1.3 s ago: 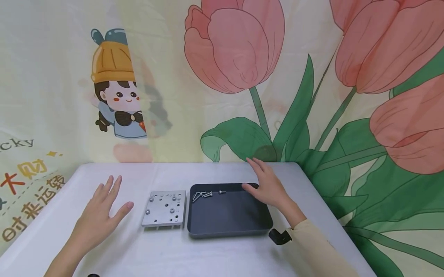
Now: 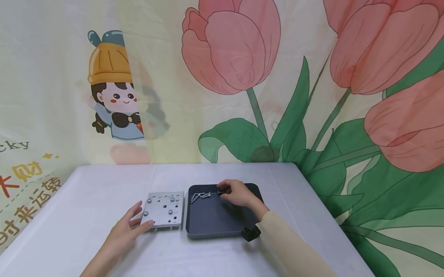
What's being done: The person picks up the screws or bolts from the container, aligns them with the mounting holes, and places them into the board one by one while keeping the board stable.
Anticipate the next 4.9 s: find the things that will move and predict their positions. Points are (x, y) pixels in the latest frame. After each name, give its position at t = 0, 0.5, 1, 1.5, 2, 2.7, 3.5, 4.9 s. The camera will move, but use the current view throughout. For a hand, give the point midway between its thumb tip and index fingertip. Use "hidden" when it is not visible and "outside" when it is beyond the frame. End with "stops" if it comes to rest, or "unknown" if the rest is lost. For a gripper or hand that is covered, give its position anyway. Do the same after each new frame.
silver screw: (221, 193) (221, 193) (221, 195) (221, 197) (221, 197) (216, 193) (201, 190) (163, 194)
right hand: (218, 192) (218, 194) (218, 197) (219, 200) (219, 198) (214, 193) (198, 191) (159, 193)

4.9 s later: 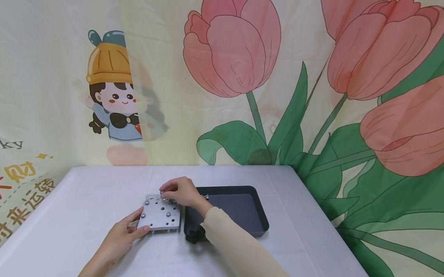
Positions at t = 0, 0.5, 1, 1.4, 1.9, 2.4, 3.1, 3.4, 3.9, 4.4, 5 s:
silver screw: (162, 195) (156, 195) (151, 197) stops
right hand: (158, 195) (152, 195) (148, 197) (148, 197) (148, 197) (151, 197) (186, 186) (197, 187) (204, 194) (205, 200) (206, 204)

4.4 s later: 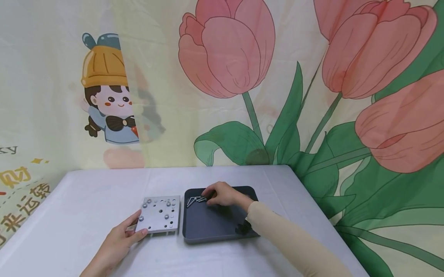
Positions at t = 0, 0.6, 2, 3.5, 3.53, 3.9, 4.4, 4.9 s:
silver screw: (203, 200) (204, 202) (205, 199) (180, 193) (179, 193) (172, 193) (166, 195) (163, 196)
right hand: (203, 201) (204, 205) (204, 198) (177, 192) (176, 192) (169, 192) (162, 193) (160, 195)

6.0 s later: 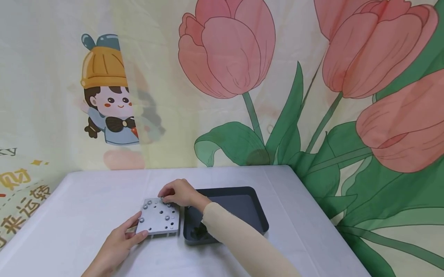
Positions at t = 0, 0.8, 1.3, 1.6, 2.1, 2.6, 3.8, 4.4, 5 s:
right hand: (158, 200) (166, 195) (192, 191) (201, 196) (202, 203) (205, 207) (206, 203) (202, 198) (191, 191)

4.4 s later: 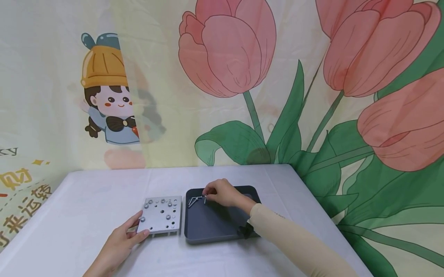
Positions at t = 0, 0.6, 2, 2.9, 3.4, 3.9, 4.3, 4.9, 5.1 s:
silver screw: (205, 199) (196, 194) (175, 196) (175, 199) stops
right hand: (203, 197) (192, 191) (171, 195) (172, 199) (174, 197) (186, 193) (193, 196) (195, 201) (195, 202)

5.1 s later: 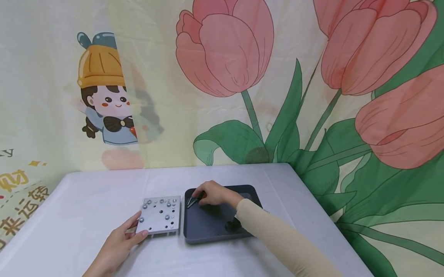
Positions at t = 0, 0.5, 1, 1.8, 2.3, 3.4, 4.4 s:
silver screw: (192, 203) (194, 206) (194, 206) (196, 203) (195, 200) (180, 198) (173, 205)
right hand: (194, 202) (196, 207) (197, 206) (196, 200) (192, 197) (177, 196) (169, 205)

